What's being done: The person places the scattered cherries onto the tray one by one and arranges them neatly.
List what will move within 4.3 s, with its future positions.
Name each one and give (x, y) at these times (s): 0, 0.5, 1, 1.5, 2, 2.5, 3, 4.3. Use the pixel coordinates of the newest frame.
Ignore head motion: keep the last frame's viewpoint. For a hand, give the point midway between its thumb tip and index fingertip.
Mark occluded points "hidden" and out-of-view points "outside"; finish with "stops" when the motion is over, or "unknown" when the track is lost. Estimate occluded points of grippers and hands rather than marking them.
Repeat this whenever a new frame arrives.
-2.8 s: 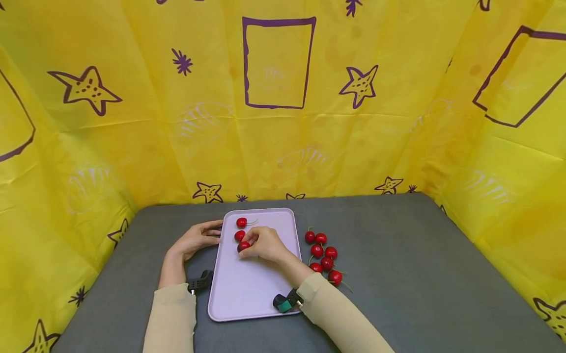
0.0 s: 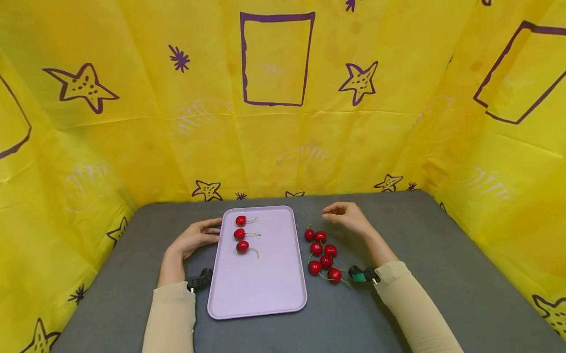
red cherry: (320, 236) (320, 236) (321, 235) (320, 236) (321, 235) (322, 232) (323, 228) (319, 215)
right hand: (321, 215) (320, 227) (319, 236) (318, 237) (318, 237) (319, 232) (321, 229) (316, 214)

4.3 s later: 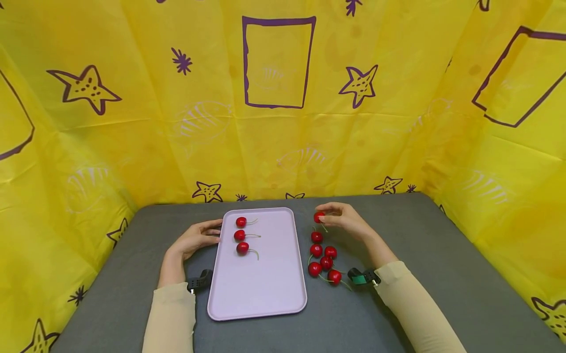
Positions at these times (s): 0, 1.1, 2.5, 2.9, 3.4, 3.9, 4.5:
red cherry: (319, 217) (291, 220) (257, 234) (255, 239) (248, 247) (244, 258) (244, 264)
right hand: (316, 215) (289, 219) (254, 233) (249, 242) (242, 251) (238, 261) (238, 268)

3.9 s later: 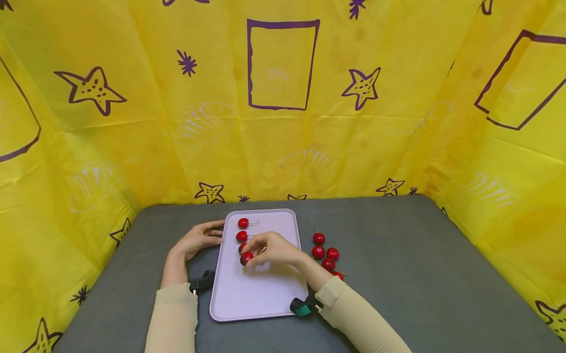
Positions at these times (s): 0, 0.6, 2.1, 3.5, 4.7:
right hand: (240, 262) (241, 268) (239, 272) (265, 238) (324, 226)

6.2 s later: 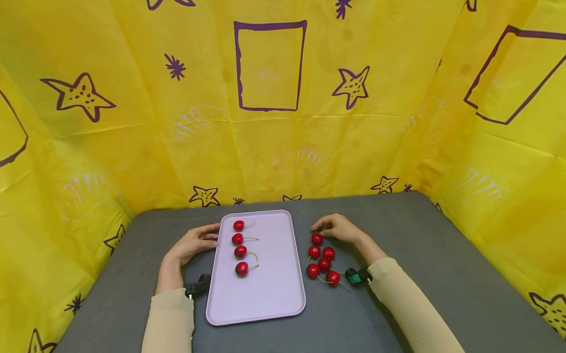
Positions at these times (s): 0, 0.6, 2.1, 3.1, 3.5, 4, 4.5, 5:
red cherry: (317, 239) (316, 239) (310, 217) (288, 222) (278, 228) (263, 235) (248, 252) (238, 263)
right hand: (314, 234) (315, 235) (316, 220) (295, 226) (286, 231) (271, 239) (256, 255) (246, 266)

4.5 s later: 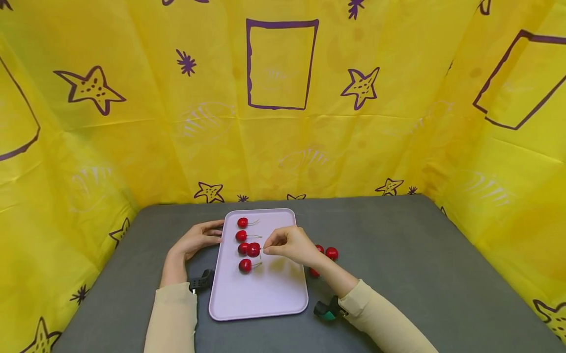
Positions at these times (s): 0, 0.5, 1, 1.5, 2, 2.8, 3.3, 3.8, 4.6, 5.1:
red cherry: (253, 249) (242, 260) (242, 267) (239, 277) (240, 280) stops
right hand: (261, 252) (251, 263) (250, 269) (249, 276) (249, 280) (249, 284) (251, 281) (257, 271) (287, 244) (310, 237)

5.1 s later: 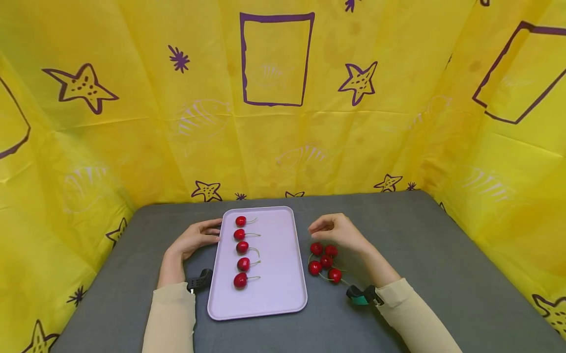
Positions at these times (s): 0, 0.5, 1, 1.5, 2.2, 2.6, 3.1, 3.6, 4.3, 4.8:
red cherry: (331, 251) (331, 251) (331, 251) (331, 251) (331, 248) (333, 243) (334, 239) (331, 229) (316, 214) (292, 213)
right hand: (308, 235) (326, 238) (327, 248) (327, 253) (328, 250) (330, 244) (331, 239) (328, 228) (309, 215) (287, 215)

